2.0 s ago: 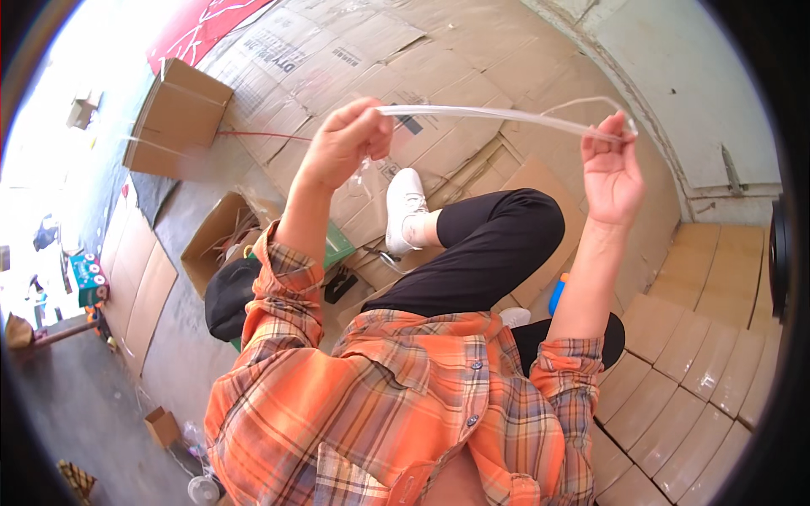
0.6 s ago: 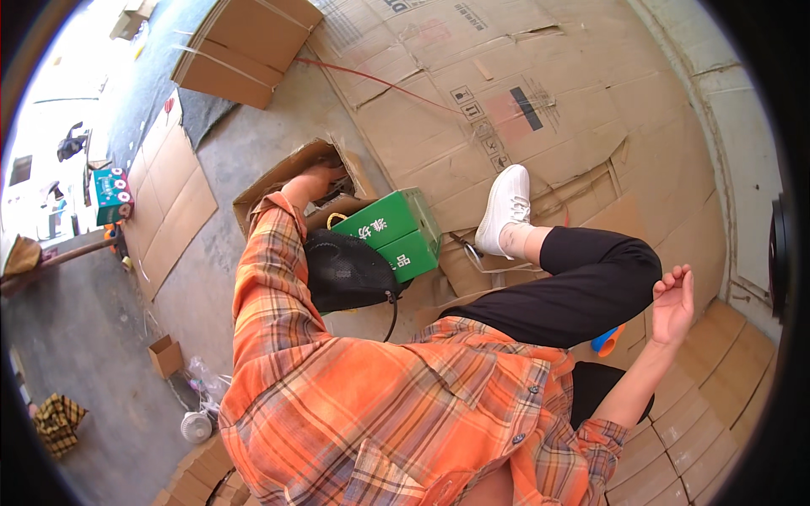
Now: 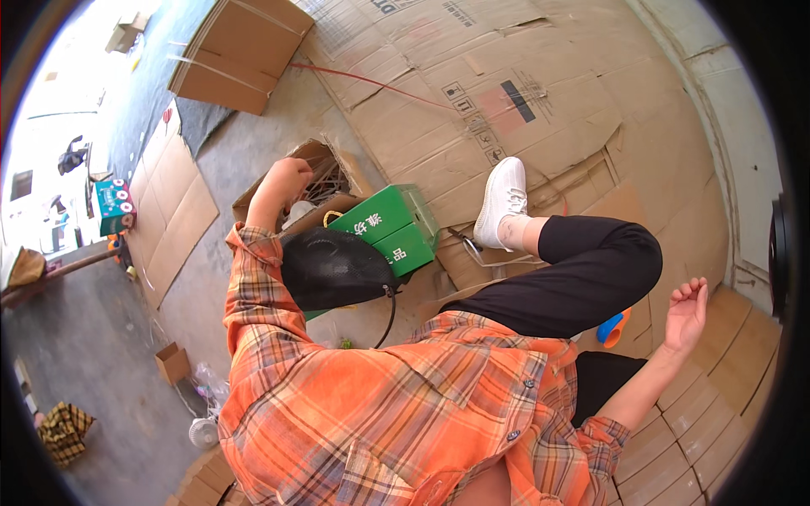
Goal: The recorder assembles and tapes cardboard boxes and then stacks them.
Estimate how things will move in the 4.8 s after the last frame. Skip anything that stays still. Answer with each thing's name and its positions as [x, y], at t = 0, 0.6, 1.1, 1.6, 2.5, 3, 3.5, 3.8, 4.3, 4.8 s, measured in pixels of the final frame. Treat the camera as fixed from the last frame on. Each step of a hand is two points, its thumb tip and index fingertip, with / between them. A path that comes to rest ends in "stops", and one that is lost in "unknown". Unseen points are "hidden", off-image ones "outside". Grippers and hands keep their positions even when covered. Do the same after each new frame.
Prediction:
small brown cardboard box: [618, 206] [618, 206] [618, 206] [618, 206] [573, 210] [563, 221] [566, 236] [558, 223] [559, 219] [556, 212]
blue and orange tape dispenser: [614, 329] [614, 329] [614, 329] [599, 322] [620, 330] stops
left hand: [309, 176]/[309, 172] [312, 142]/[310, 126] [704, 255]/[714, 246] [628, 237]/[633, 224] [626, 292]/[624, 264] [629, 288]/[637, 263] [632, 272]/[651, 257] [624, 263]/[646, 246] [592, 323]/[588, 309] [604, 289]/[587, 275]
right hand: [705, 288]/[700, 278] [680, 332]/[680, 325] [656, 316]/[653, 313] [581, 313]/[580, 317] [591, 303]/[604, 301] [604, 310]/[612, 308] [637, 333]/[640, 332] [639, 313]/[641, 311] [639, 314]/[642, 312] [639, 310]/[654, 307]

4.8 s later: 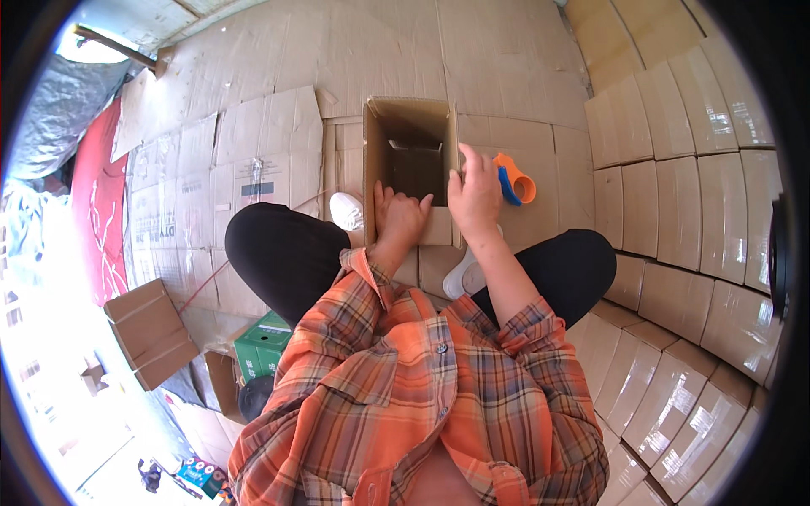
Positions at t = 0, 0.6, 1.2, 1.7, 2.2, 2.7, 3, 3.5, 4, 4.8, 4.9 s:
small brown cardboard box: [411, 167] [416, 174] [422, 176] [413, 178] [409, 180] [413, 180] [412, 183] [424, 172] [407, 183] [415, 178] [422, 177]
blue and orange tape dispenser: [514, 181] [514, 181] [514, 181] [514, 181] [514, 181] [514, 181] [514, 181] [514, 181] [514, 181] [491, 96] [452, 97]
left hand: [428, 198]/[409, 209] [432, 199]/[404, 160] [419, 192]/[403, 149] [412, 181]/[409, 154] [357, 159]/[344, 142] [427, 184]/[406, 150] [420, 187]/[411, 155] [427, 174]/[426, 144] [412, 196]/[407, 163] [424, 191]/[417, 165] [428, 189]/[421, 163]
right hand: [454, 173]/[461, 150] [408, 140]/[403, 139] [473, 158]/[481, 137] [419, 167]/[435, 145] [422, 168]/[461, 143] [424, 174]/[461, 149] [424, 178]/[462, 152] [436, 165]/[475, 147] [484, 168]/[490, 169] [501, 107]/[506, 113] [475, 102]/[475, 110]

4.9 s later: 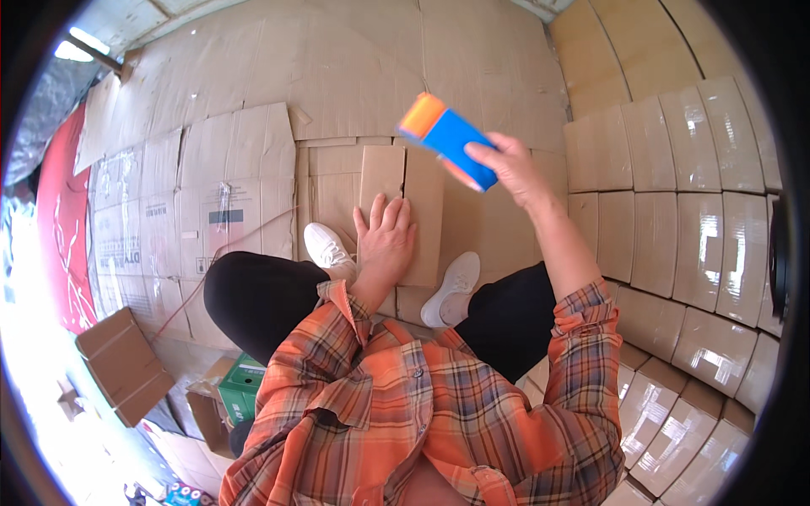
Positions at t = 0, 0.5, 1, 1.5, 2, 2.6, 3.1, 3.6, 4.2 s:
blue and orange tape dispenser: [449, 142] [396, 173] [391, 181] [391, 180] [407, 178] [406, 184] [411, 180] [416, 182] [435, 183]
left hand: [411, 228]/[405, 202] [369, 196]/[372, 195] [354, 171]/[365, 174] [349, 173]/[354, 178] [350, 173]/[354, 179] [362, 187]/[360, 188] [415, 223]/[358, 187] [403, 219]/[353, 185] [401, 220]/[352, 186]
right hand: [471, 146]/[467, 150] [419, 168]/[418, 170] [411, 178]/[417, 179] [411, 177]/[420, 181] [425, 174]/[438, 178] [421, 178]/[437, 183] [417, 176]/[427, 177] [413, 183]/[427, 182] [433, 184]/[444, 186]

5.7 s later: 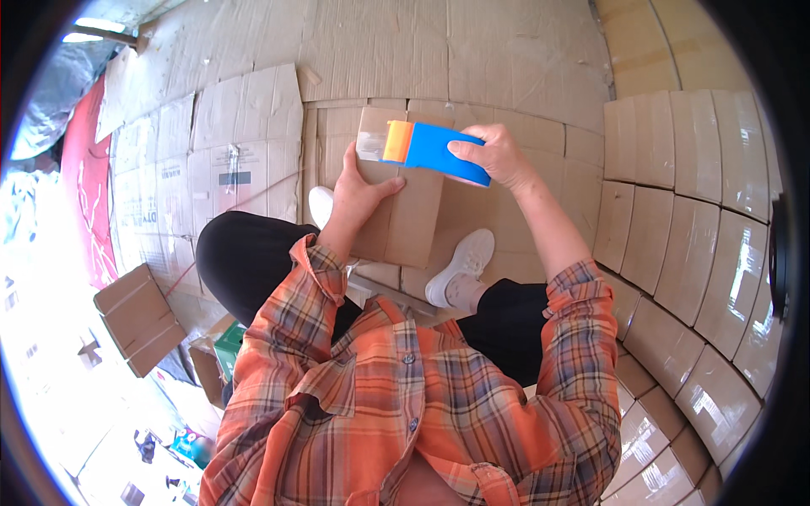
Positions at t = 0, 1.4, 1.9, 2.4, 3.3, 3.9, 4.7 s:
small brown cardboard box: [399, 187] [394, 186] [400, 185] [398, 186] [375, 190] [375, 190] [382, 190]
blue and orange tape dispenser: [437, 152] [505, 178] [481, 169] [511, 168] [418, 242] [414, 229] [424, 223]
left hand: [402, 184]/[354, 145] [395, 184]/[348, 145] [399, 184]/[352, 144] [393, 179]/[346, 139] [362, 206]/[364, 208] [335, 192]/[336, 193] [347, 203]/[372, 198]
right hand: [452, 148]/[453, 149] [514, 180]/[518, 180] [471, 157]/[486, 158] [524, 179]/[534, 183] [440, 257]/[450, 243] [422, 232]/[440, 229] [430, 225]/[445, 223]

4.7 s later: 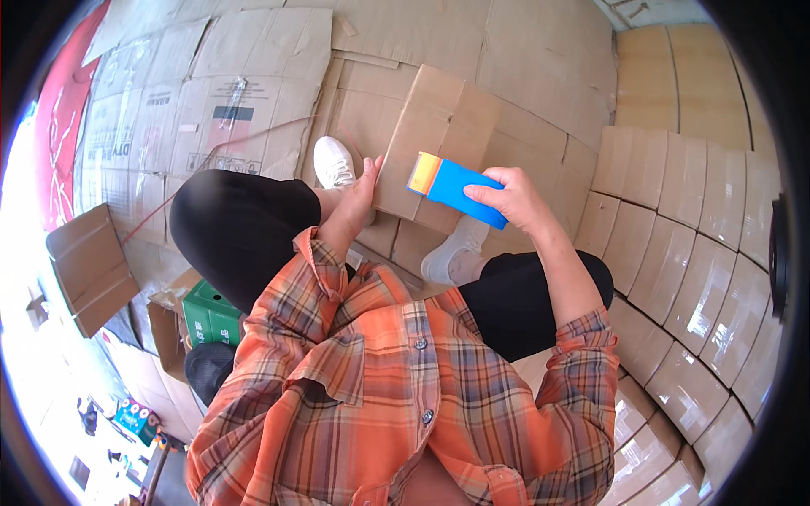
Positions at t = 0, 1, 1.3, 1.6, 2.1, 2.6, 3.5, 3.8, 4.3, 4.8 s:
small brown cardboard box: [437, 145] [448, 153] [452, 157] [462, 158] [460, 153] [456, 153] [456, 151] [453, 149] [449, 146] [437, 150]
blue and orange tape dispenser: [458, 190] [461, 197] [529, 227] [524, 226] [487, 206] [489, 199] [469, 171] [488, 137] [487, 128] [493, 112]
left hand: [368, 158]/[385, 160] [407, 197]/[374, 144] [406, 195]/[373, 143] [407, 196]/[376, 144] [407, 198]/[374, 145] [404, 195]/[372, 145] [409, 198]/[391, 158] [407, 193]/[402, 168] [408, 186]/[393, 153] [407, 116]/[394, 125]
right hand: [469, 191]/[475, 194] [474, 203]/[482, 205] [544, 237]/[548, 240] [537, 235]/[541, 237] [495, 211]/[500, 211] [485, 194]/[504, 200] [453, 170]/[458, 181] [480, 141]/[484, 154] [473, 133]/[481, 143] [486, 122]/[498, 120]

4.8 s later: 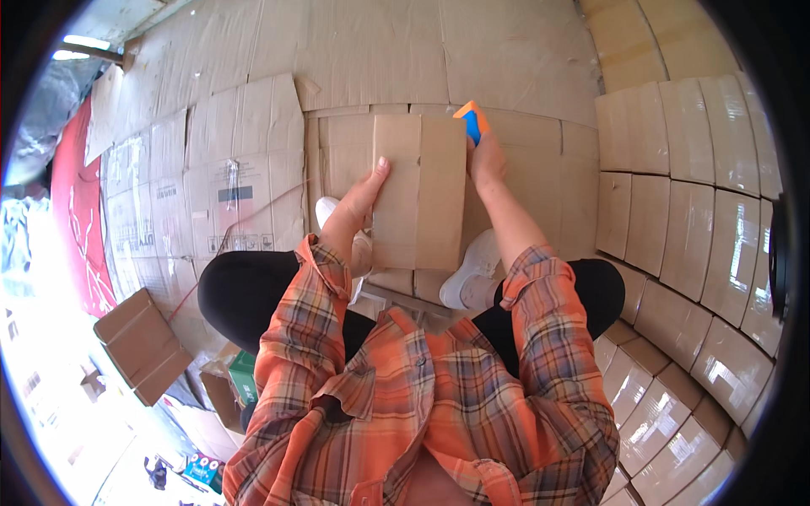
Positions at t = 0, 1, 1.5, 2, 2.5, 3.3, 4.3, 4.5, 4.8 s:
small brown cardboard box: [419, 190] [441, 180] [442, 190] [456, 190] stops
blue and orange tape dispenser: [473, 125] [527, 186] [561, 151] [480, 215] [444, 221] [453, 205] [436, 200] stops
left hand: [384, 162]/[380, 169] [373, 176]/[376, 176] [364, 171]/[361, 162] [395, 185]/[428, 193] [392, 197]/[399, 200] [335, 186]/[335, 189] [356, 183]/[356, 186] [376, 183]/[376, 185] [367, 201]/[354, 200]
right hand: [468, 138]/[481, 132] [523, 188]/[535, 187] [577, 164]/[574, 167] [511, 226]/[511, 216] [462, 231]/[473, 224] [461, 209]/[477, 207] [438, 201]/[467, 202] [443, 199]/[466, 200] [444, 197]/[464, 199]

